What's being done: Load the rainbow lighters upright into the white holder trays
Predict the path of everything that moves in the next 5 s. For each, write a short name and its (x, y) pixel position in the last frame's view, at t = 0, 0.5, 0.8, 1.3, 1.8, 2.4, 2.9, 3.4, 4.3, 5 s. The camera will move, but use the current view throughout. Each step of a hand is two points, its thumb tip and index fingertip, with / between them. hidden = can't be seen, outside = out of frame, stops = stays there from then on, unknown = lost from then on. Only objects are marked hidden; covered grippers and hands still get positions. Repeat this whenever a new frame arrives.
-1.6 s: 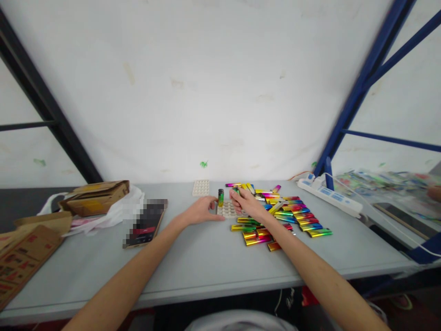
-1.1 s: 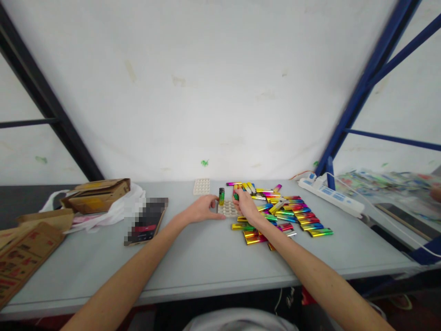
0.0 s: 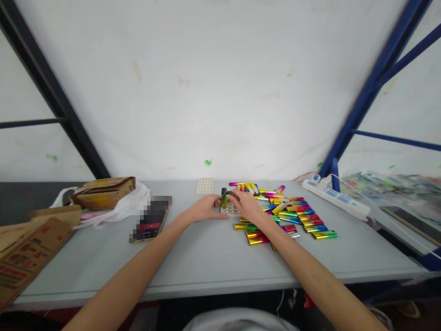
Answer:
green-gold rainbow lighter: (245, 221) (245, 221) (245, 221) (247, 220) (244, 200) (242, 189) (240, 196) (241, 196) (230, 207) (225, 203)
right hand: (227, 197)/(228, 198) (222, 203)/(230, 205) (241, 185)/(247, 200) (257, 223)/(256, 221) (251, 192)/(250, 195) (240, 179)/(240, 187) (239, 185)/(242, 200) (238, 185)/(240, 200) (225, 199)/(234, 207) (237, 187)/(237, 192)

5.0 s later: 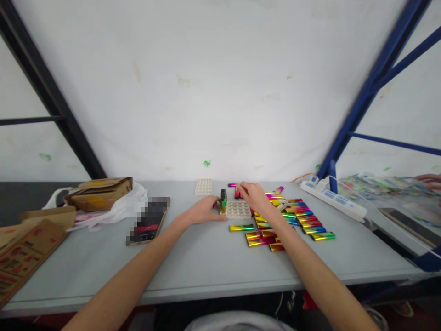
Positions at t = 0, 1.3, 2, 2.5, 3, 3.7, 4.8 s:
purple-gold rainbow lighter: (234, 185) (246, 187) (239, 195) (230, 204) (223, 209) stops
right hand: (236, 188)/(236, 193) (244, 176)/(245, 192) (237, 184)/(235, 198) (225, 200)/(231, 203) (220, 209)/(227, 212) (247, 190)/(252, 190) (245, 177)/(248, 190)

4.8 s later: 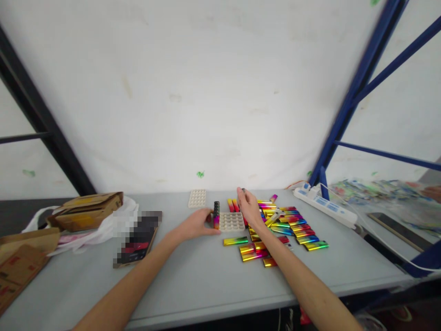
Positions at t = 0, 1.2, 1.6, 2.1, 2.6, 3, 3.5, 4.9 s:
gold rainbow lighter: (243, 194) (224, 210) (224, 210) (224, 210) (224, 210) (224, 210) (224, 210) hidden
red-gold rainbow lighter: hidden hidden (237, 207) (237, 206) (236, 200) (236, 195) (236, 203) (226, 212)
right hand: (238, 190)/(242, 202) (224, 208)/(226, 212) (233, 200)/(234, 207) (237, 202)/(239, 204) unknown

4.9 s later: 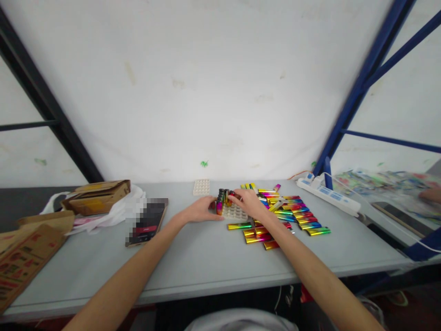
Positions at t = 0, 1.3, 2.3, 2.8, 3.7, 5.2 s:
green-gold rainbow lighter: (240, 226) (240, 226) (237, 220) (242, 197) (240, 195) (228, 202)
right hand: (228, 196)/(234, 202) (227, 201)/(231, 197) (234, 224)/(234, 220) (234, 195)/(236, 199) (237, 186)/(242, 203) (230, 197)/(230, 195)

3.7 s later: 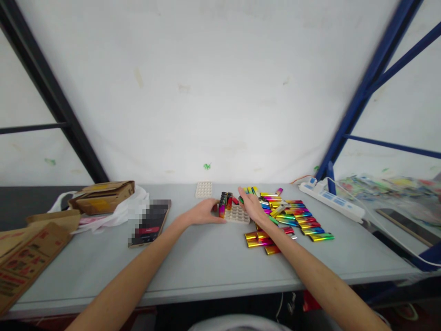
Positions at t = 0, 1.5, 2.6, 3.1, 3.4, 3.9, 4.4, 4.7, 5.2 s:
green-gold rainbow lighter: (243, 198) (230, 205) stops
red-gold rainbow lighter: hidden hidden (252, 198) (252, 204) (248, 200) (245, 201) (248, 201) (244, 206) (245, 196)
right hand: (239, 189)/(244, 206) (232, 200)/(232, 198) (250, 188)/(253, 196) (247, 204)/(253, 210) (249, 193)/(250, 196) (249, 195)/(254, 198) (242, 202)/(249, 208) (240, 210)/(247, 214) (241, 197)/(246, 205)

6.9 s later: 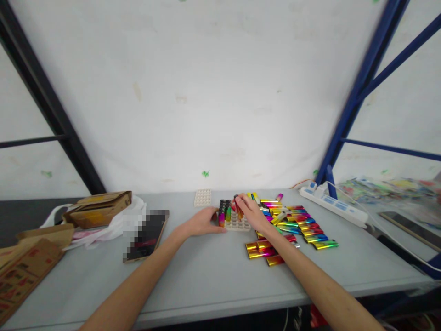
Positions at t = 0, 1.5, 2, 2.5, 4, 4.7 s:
red-gold rainbow lighter: (238, 208) (227, 215) (227, 215) (227, 215) (227, 215) hidden
red-gold rainbow lighter: (234, 206) (230, 205) (245, 204) (245, 204) (232, 217) (230, 218)
left hand: (227, 231)/(221, 221) (218, 233)/(217, 218) (223, 230)/(218, 219) (228, 230)/(221, 220) stops
right hand: (237, 198)/(234, 205) (232, 207)/(236, 206) (244, 195)/(245, 204) (240, 194)/(244, 206) (230, 221)/(238, 225) (244, 206)/(248, 200)

